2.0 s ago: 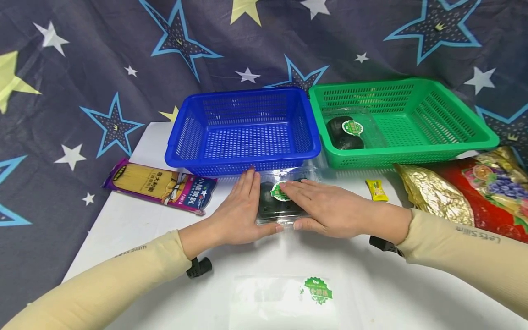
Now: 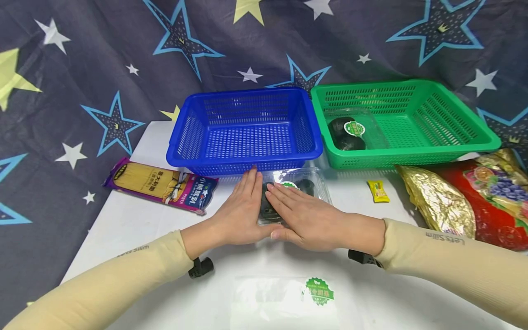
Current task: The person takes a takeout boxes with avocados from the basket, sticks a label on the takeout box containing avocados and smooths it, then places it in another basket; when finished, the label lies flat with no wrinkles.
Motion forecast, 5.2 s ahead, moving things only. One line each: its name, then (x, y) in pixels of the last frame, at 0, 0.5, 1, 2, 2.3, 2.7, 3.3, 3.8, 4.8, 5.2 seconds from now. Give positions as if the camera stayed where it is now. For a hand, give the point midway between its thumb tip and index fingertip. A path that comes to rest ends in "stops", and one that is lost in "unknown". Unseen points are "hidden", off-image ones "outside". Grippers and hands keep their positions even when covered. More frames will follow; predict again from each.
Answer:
right hand: (276, 214) (288, 215) (302, 212) (286, 215) (300, 216) (296, 209) (274, 210) (285, 214) (309, 212) (313, 207)

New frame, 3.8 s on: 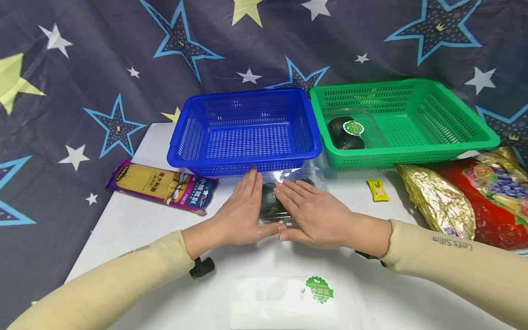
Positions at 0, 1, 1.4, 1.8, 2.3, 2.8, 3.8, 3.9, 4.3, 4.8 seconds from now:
clear plastic takeout box with avocados and a green label: (290, 194) (291, 198) (291, 198) (291, 201) (288, 202) (289, 203) (290, 206) (290, 206) (290, 212) (292, 213)
left hand: (279, 200) (280, 199) (281, 201) (279, 203) (275, 203) (280, 206) (287, 214) stops
right hand: (285, 213) (308, 211) (312, 206) (328, 189) (327, 192) (323, 190) (326, 191) (325, 191) (320, 187) (318, 180)

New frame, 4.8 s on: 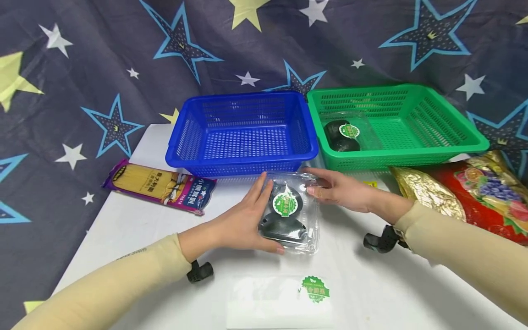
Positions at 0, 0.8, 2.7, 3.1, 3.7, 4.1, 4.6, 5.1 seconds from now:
clear plastic takeout box with avocados and a green label: (289, 213) (295, 214) (467, 134) (469, 83) (408, 125) (408, 124) (410, 127) (406, 130)
left hand: (285, 214) (284, 220) (341, 150) stops
right hand: (314, 181) (321, 201) (515, 111) (524, 59) (431, 106) (435, 112) (444, 121) (426, 122)

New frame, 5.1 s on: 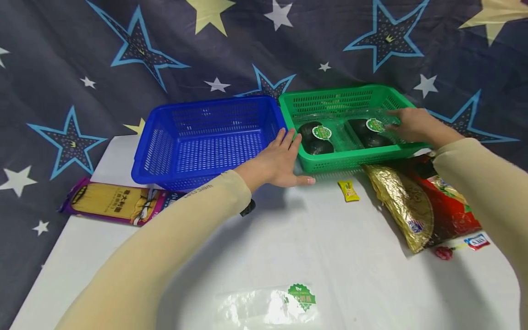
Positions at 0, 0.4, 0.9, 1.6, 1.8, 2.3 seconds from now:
glossy white backing sheet with a green sticker: (267, 310) (267, 310) (267, 310) (265, 300) (268, 298) (267, 263)
right hand: (393, 121) (379, 133) (380, 125) (302, 281) (300, 287) (298, 255)

